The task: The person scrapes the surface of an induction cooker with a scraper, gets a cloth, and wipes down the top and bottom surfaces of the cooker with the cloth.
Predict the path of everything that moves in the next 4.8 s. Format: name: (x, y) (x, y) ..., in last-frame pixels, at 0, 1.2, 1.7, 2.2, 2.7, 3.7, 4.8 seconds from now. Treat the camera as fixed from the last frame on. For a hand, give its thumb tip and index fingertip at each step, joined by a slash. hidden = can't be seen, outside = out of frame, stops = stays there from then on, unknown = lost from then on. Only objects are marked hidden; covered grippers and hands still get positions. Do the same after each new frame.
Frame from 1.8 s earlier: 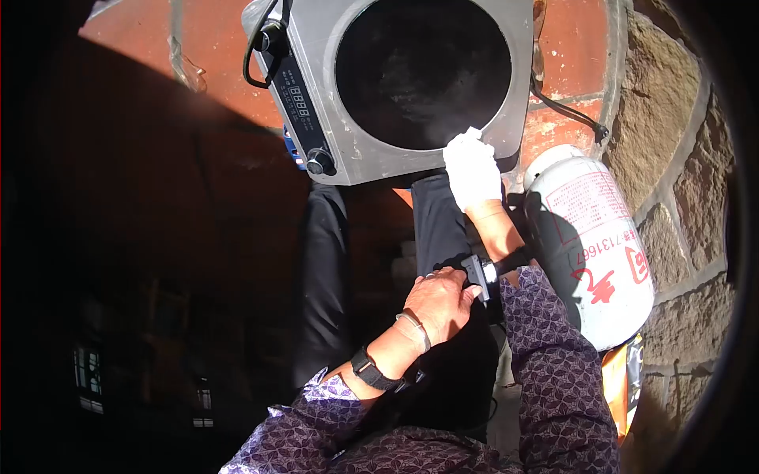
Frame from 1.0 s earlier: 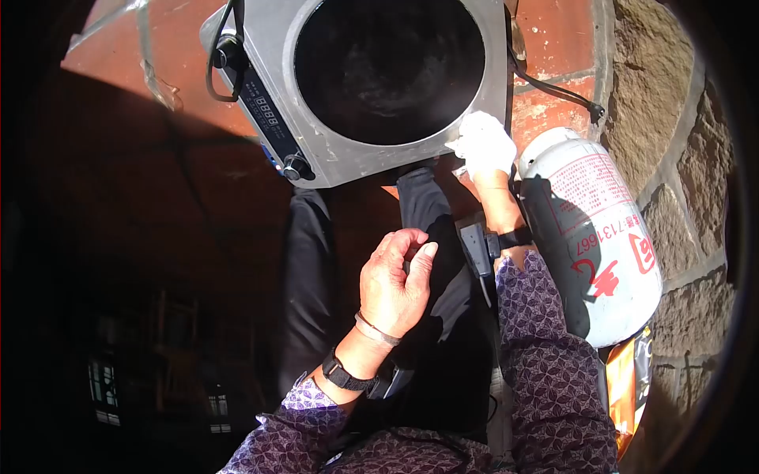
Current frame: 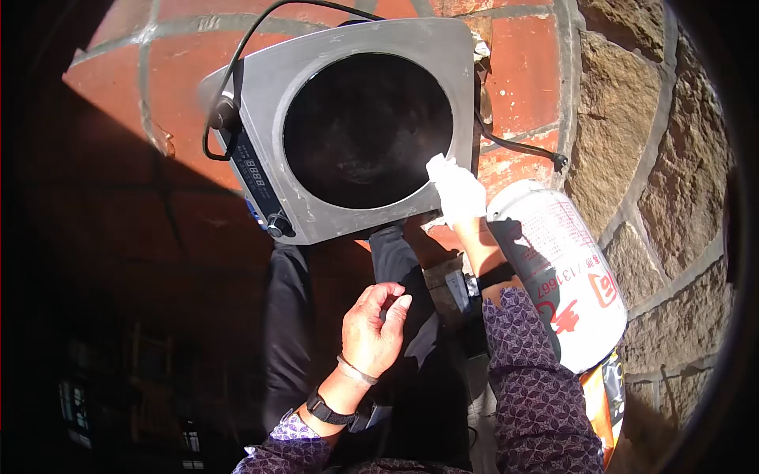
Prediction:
crumpled white tissue: (438, 167) (387, 58) (335, 73) (430, 117) (437, 143) (367, 100) (331, 60)
left hand: (404, 296)/(400, 291) (396, 293)/(391, 285) (390, 295)/(387, 289) (388, 298)/(384, 291) (396, 297)/(391, 290) (390, 296)/(386, 289) (381, 295)/(376, 288)
right hand: (445, 174)/(441, 156) (384, 86)/(386, 86) (329, 102)/(334, 98) (424, 115)/(419, 114) (449, 136)/(447, 127) (357, 114)/(358, 115) (319, 73)/(326, 73)

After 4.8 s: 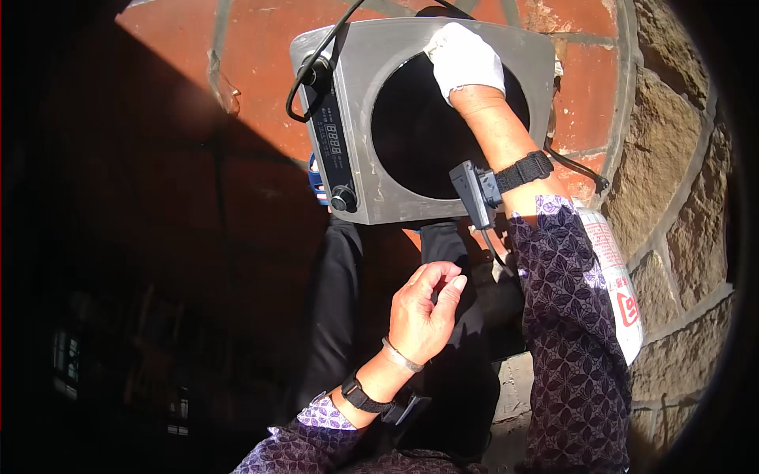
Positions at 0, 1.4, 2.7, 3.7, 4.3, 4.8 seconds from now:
crumpled white tissue: (434, 47) (491, 224) (385, 396) (295, 402) (248, 397) (151, 401)
left hand: (461, 279)/(456, 273) (471, 275)/(470, 270) (372, 395)/(378, 379) (293, 403)/(289, 393) (243, 399)/(243, 390) (145, 401)/(146, 394)
right hand: (422, 57)/(426, 58) (494, 238)/(491, 242) (416, 420)/(407, 395) (460, 373)/(461, 351) (263, 414)/(274, 391) (97, 372)/(104, 360)

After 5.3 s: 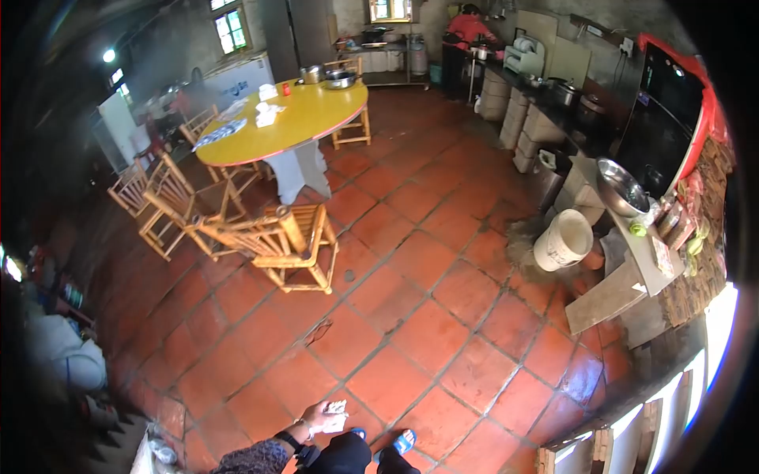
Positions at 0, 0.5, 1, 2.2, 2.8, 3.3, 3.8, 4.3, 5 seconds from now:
crumpled white tissue: (334, 416) (345, 356) (372, 341) hidden hidden hidden hidden hidden hidden
left hand: (338, 412)/(337, 403) (353, 354)/(355, 350) (372, 343)/(377, 347) (353, 304)/(345, 311) (337, 199)/(335, 204) (309, 158)/(308, 162) (253, 114)/(251, 118) (242, 113)/(238, 114) (242, 104)/(242, 105)
right hand: (484, 469)/(478, 467) (422, 384)/(427, 368) (364, 346)/(373, 327) (593, 240)/(591, 240) (487, 214)/(486, 215) (464, 182)/(463, 183) (388, 113)/(390, 114) (374, 115)/(377, 120) (381, 116)/(380, 121)

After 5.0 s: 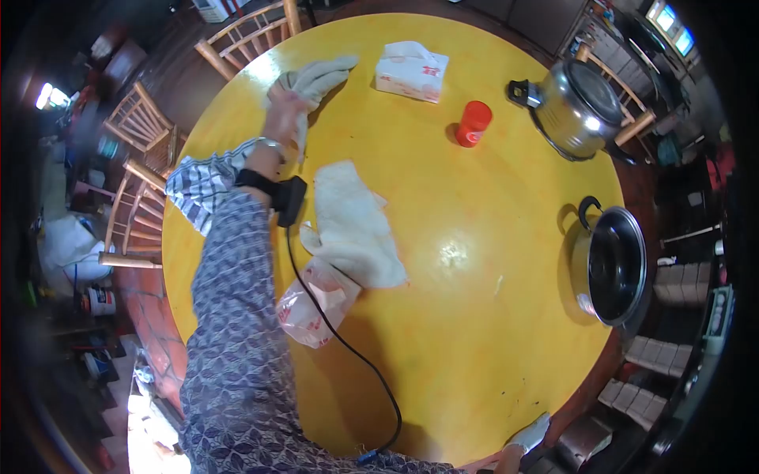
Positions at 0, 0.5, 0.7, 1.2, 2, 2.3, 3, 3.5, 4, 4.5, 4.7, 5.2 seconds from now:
off-white striped cloth: (311, 88) (533, 441) outside outside outside outside outside outside outside outside outside outside
left hand: (300, 98)/(302, 94) (542, 429)/(574, 403) outside outside outside outside outside outside outside outside outside outside
right hand: (544, 414)/(539, 405) (536, 433)/(553, 419) outside/(539, 463) outside outside outside outside outside outside outside outside outside

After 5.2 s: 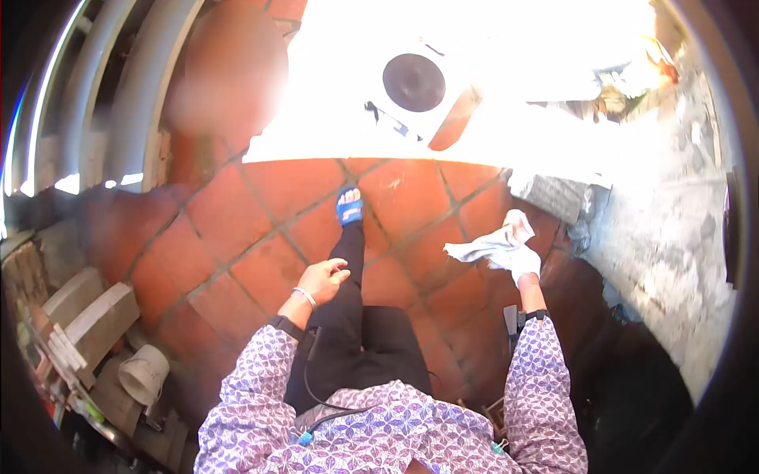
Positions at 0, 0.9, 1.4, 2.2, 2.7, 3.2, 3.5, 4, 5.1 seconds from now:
off-white striped cloth: (492, 244) (424, 103) (401, 88) (395, 99) (395, 83) (403, 89) (418, 104) (394, 73) (446, 94)
left hand: (346, 270)/(344, 262) (389, 130)/(386, 131) (392, 126)/(393, 126) (387, 128)/(389, 128) (386, 128)/(390, 126) (380, 131)/(390, 132) (383, 128)/(390, 128) (382, 130)/(389, 131) (397, 121)/(405, 128)
right hand: (507, 236)/(504, 237) (408, 117)/(399, 107) (386, 107)/(375, 98) (395, 109)/(393, 91) (393, 98)/(393, 92) (404, 73)/(408, 56) (423, 104)/(425, 86) (384, 81)/(373, 67) (453, 87)/(458, 79)

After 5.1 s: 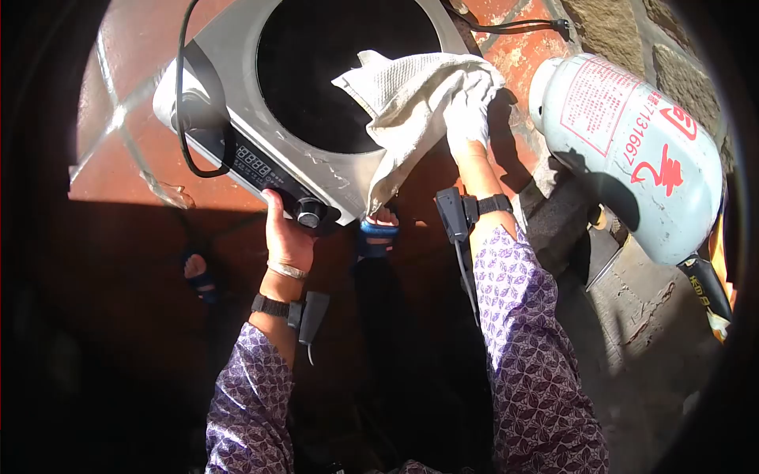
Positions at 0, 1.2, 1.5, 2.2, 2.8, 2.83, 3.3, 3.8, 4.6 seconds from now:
silver induction cooker: (326, 83) (323, 99) (342, 118) (336, 134) (324, 114) (322, 115) (318, 115) (363, 95) outside
off-white striped cloth: (421, 104) (449, 72) (476, 83) (297, 57) (278, 122) (274, 137) (453, 26) (519, 43) outside
left hand: (264, 186)/(296, 177) (261, 191)/(296, 185) (276, 219)/(316, 214) (304, 222)/(353, 215) (293, 222)/(341, 203) (290, 223)/(338, 203) (277, 211)/(324, 199) (305, 209)/(352, 201) (148, 128)/(152, 103)
right hand: (446, 96)/(464, 80) (510, 92)/(507, 97) (536, 120)/(535, 118) (282, 87)/(296, 68) (269, 161)/(285, 143) (267, 176)/(283, 158) (481, 53)/(487, 39) (549, 20)/(533, 20) unknown

